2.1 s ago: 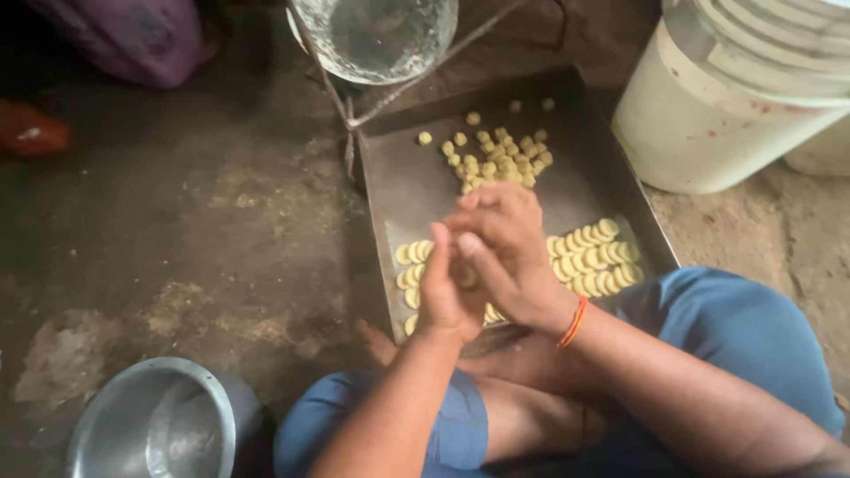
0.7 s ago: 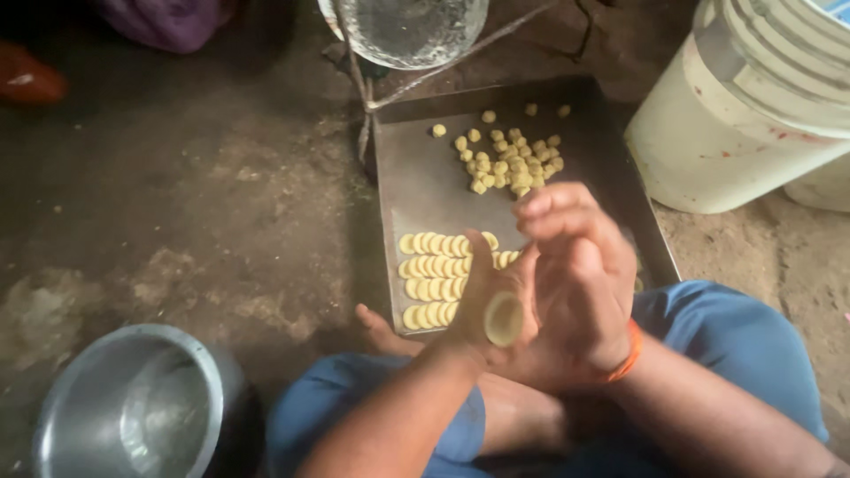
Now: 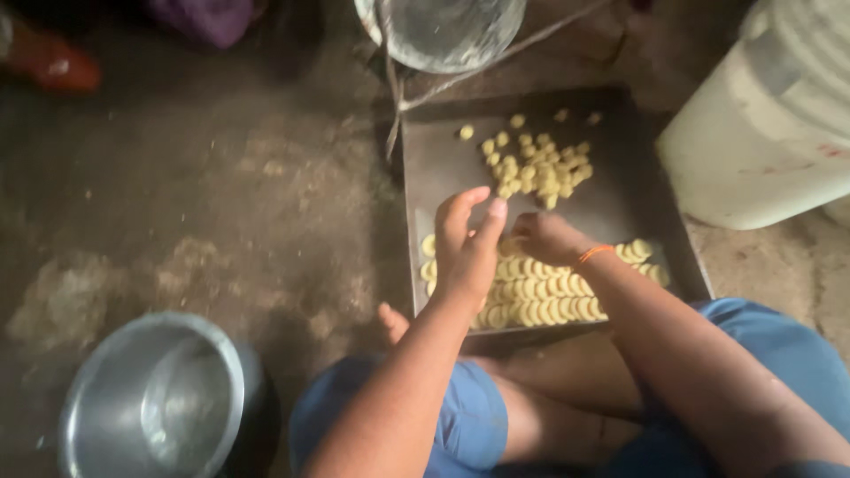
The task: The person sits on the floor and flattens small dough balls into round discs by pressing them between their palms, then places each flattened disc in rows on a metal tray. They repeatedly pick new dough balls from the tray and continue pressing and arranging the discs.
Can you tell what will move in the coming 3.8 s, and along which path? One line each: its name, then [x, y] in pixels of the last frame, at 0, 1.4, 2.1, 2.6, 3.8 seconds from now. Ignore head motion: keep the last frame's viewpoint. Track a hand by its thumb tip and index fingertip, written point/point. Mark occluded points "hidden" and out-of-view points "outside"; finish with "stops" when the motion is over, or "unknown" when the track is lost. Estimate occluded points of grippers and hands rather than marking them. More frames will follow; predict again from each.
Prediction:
left hand: [497, 207]/[483, 193] [466, 246]/[494, 212] [504, 253]/[540, 228] [496, 250]/[571, 229] [526, 233]/[586, 245]
right hand: [510, 242]/[508, 239] [513, 278]/[498, 204] [561, 273]/[550, 177] [643, 268]/[568, 194] [661, 267]/[611, 238]

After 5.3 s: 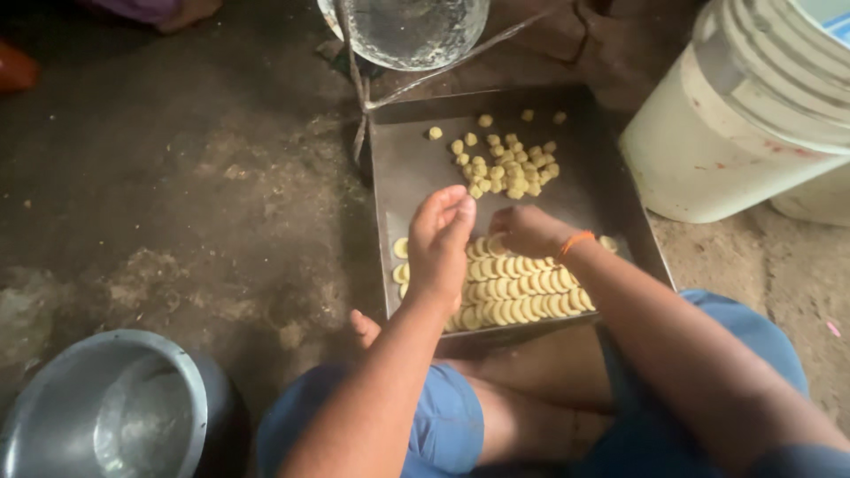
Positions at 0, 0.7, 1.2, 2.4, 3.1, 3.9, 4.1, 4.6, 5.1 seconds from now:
yellow dough piece: hidden hidden [520, 120] hidden hidden [514, 284] [466, 263] [512, 308] [519, 346]
left hand: [464, 203]/[462, 191] [501, 232]/[493, 219] [455, 207]/[437, 187] [490, 255]/[500, 211] [460, 254]/[507, 215] [444, 231]/[525, 221] [401, 221]/[466, 194] [480, 228]/[530, 241] [509, 257]/[547, 246]
right hand: [490, 238]/[493, 232] [502, 191]/[503, 179] [526, 126]/[523, 110] [529, 260]/[494, 159] [510, 310]/[506, 208] [569, 250]/[512, 202] [475, 264]/[466, 235] [541, 251]/[514, 232] [655, 376]/[529, 278]

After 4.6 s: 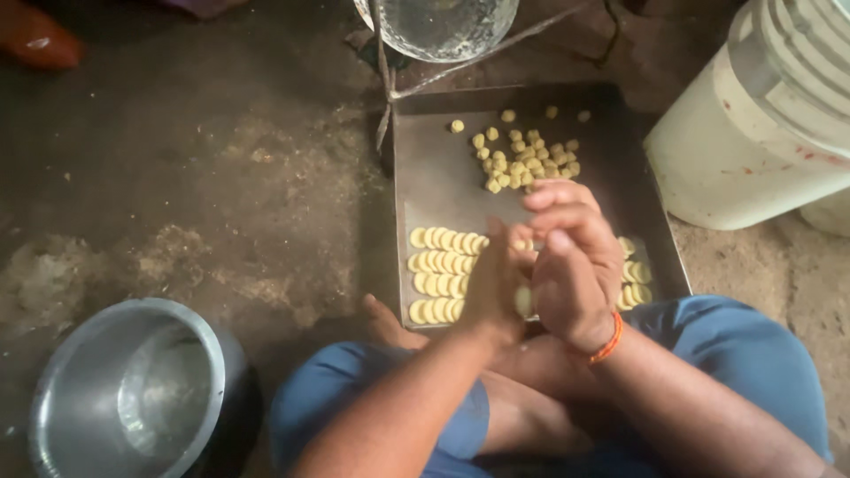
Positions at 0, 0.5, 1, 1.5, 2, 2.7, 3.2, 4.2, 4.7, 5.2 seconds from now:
yellow dough piece: [523, 301] [528, 337] [486, 290] [538, 208] [541, 242] stops
yellow dough piece: hidden hidden hidden hidden hidden hidden hidden hidden [474, 258] [527, 317]
left hand: [496, 223]/[546, 238] [524, 253]/[562, 244] [448, 217]/[539, 205] [450, 207]/[469, 194] [473, 209]/[485, 200] [459, 199]/[480, 189] [530, 273]/[530, 217] [500, 270]/[546, 243] [405, 216]/[465, 186] [510, 237]/[549, 244]
right hand: [556, 246]/[531, 227] [663, 375]/[543, 273] [520, 247]/[504, 233] [526, 210]/[524, 207] [536, 232]/[538, 211] [485, 254]/[476, 234] [528, 282]/[504, 189] [585, 269]/[534, 196] [485, 262]/[482, 233] [575, 263]/[557, 226]

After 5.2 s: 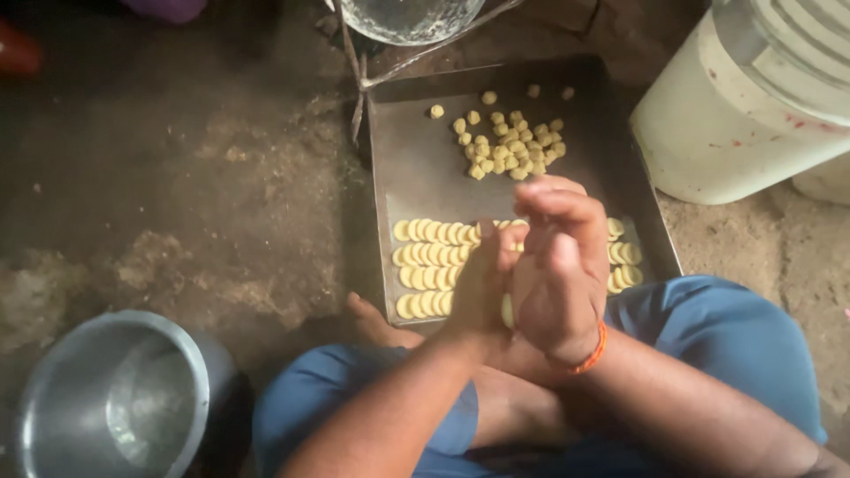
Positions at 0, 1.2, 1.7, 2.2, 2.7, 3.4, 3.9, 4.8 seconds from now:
yellow dough piece: [507, 311] [479, 235] [510, 232] [530, 230] stops
left hand: [489, 227]/[530, 231] [416, 195]/[439, 181] [471, 207]/[468, 191] outside/[760, 451] outside/[770, 453] [659, 415]/[711, 341] [422, 180]/[456, 158] [494, 280]/[499, 205]
right hand: [552, 254]/[531, 215] [485, 240]/[483, 221] [533, 212]/[532, 202] [517, 191]/[517, 175] [515, 190]/[515, 175] [513, 175]/[515, 171] [472, 243]/[452, 222] [493, 289]/[502, 193]

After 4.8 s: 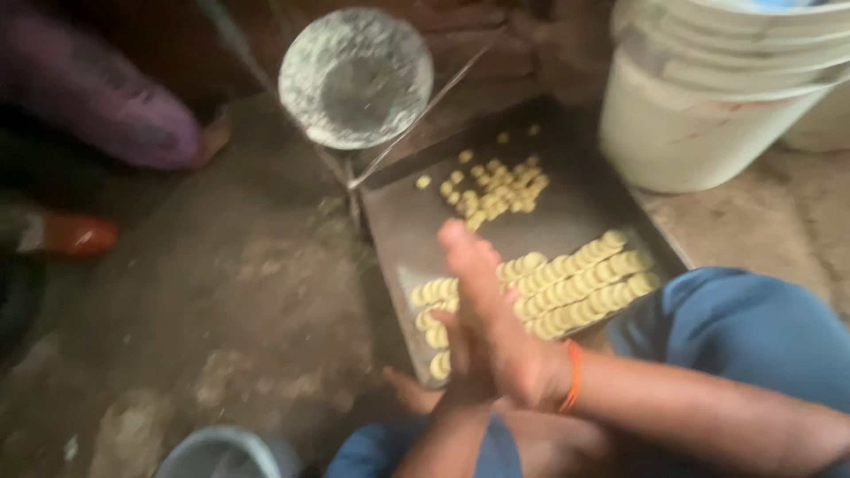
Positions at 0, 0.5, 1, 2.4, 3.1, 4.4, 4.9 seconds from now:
yellow dough piece: hidden hidden [442, 313] [470, 338] hidden [537, 256] [537, 256]
yellow dough piece: hidden hidden hidden hidden hidden [450, 287] [512, 210]
left hand: [477, 332]/[473, 260] [430, 316]/[485, 264] [374, 297]/[414, 245] [409, 285]/[489, 247] [413, 283]/[448, 255] [421, 255]/[442, 236] [447, 256]/[449, 241]
right hand: [475, 342]/[468, 251] [530, 321]/[470, 241] [452, 316]/[441, 291] [464, 295]/[455, 287] [534, 256]/[538, 243] [466, 277]/[456, 264] [513, 219]/[508, 215]

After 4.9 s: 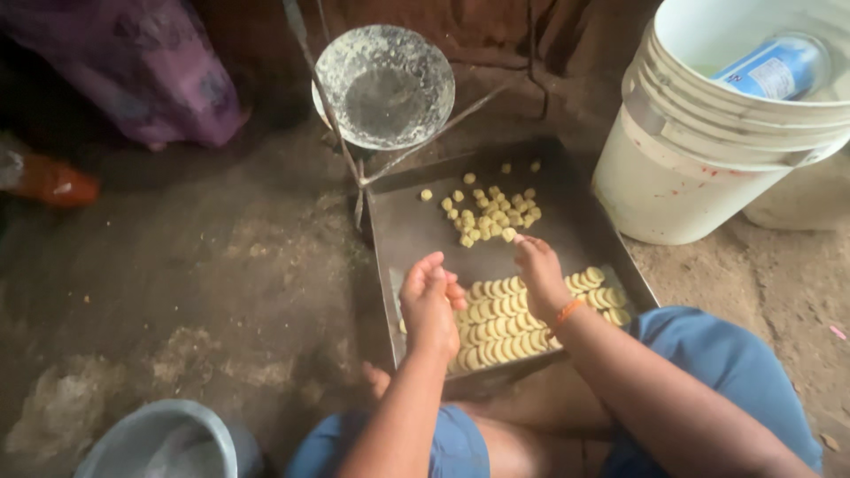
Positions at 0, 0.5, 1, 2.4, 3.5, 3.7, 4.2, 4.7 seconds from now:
yellow dough piece: [509, 235] hidden hidden [449, 309] [502, 381] [464, 346] [521, 248] [535, 277]
left hand: [444, 266]/[446, 254] [446, 320]/[452, 263] [453, 306]/[480, 271] [387, 279]/[432, 247] [468, 303]/[543, 278] [422, 277]/[509, 255] [442, 267]/[457, 257] [462, 278]/[467, 267]
right hand: [509, 243]/[504, 239] [457, 349]/[437, 257] [504, 309]/[486, 226] [458, 312]/[454, 293] [586, 393]/[517, 311] [488, 295]/[470, 286] [523, 255]/[520, 251] [536, 258]/[535, 252]

